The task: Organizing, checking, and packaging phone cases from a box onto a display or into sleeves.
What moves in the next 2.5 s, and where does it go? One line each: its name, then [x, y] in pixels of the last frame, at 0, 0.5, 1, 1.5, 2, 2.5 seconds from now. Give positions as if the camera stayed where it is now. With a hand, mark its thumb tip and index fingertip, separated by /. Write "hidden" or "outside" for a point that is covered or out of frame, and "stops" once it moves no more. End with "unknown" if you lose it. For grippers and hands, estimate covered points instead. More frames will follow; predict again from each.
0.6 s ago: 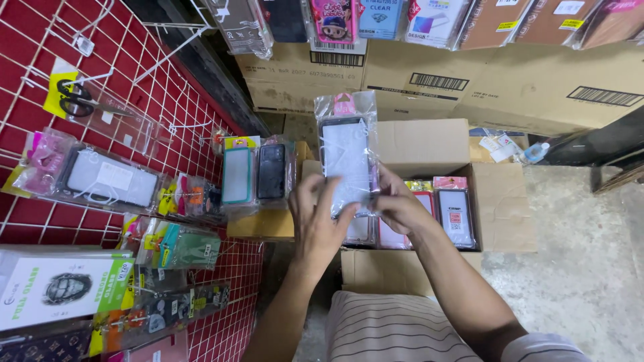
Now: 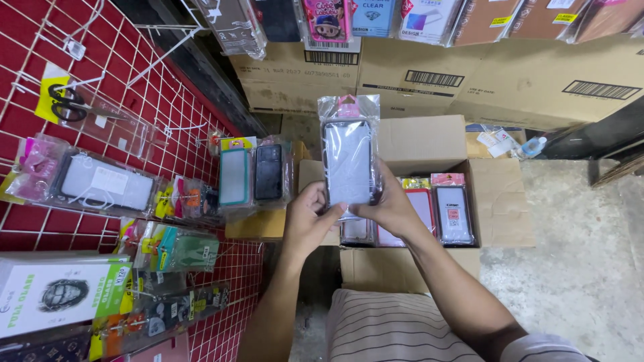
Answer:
stack of bagged phone cases with black-rimmed clear case on top: [348, 159] [344, 163] [366, 163] [416, 203] [417, 211] [407, 205]
left hand: [345, 206]/[338, 190] [344, 207]/[338, 192] [358, 205]/[353, 186] [407, 235]/[397, 221] [412, 244]/[411, 222] [369, 231]/[363, 215]
right hand: [354, 209]/[364, 155] [359, 205]/[390, 133] [382, 203]/[382, 167] [430, 229]/[435, 208] [432, 241]/[432, 211] [395, 224]/[393, 201]

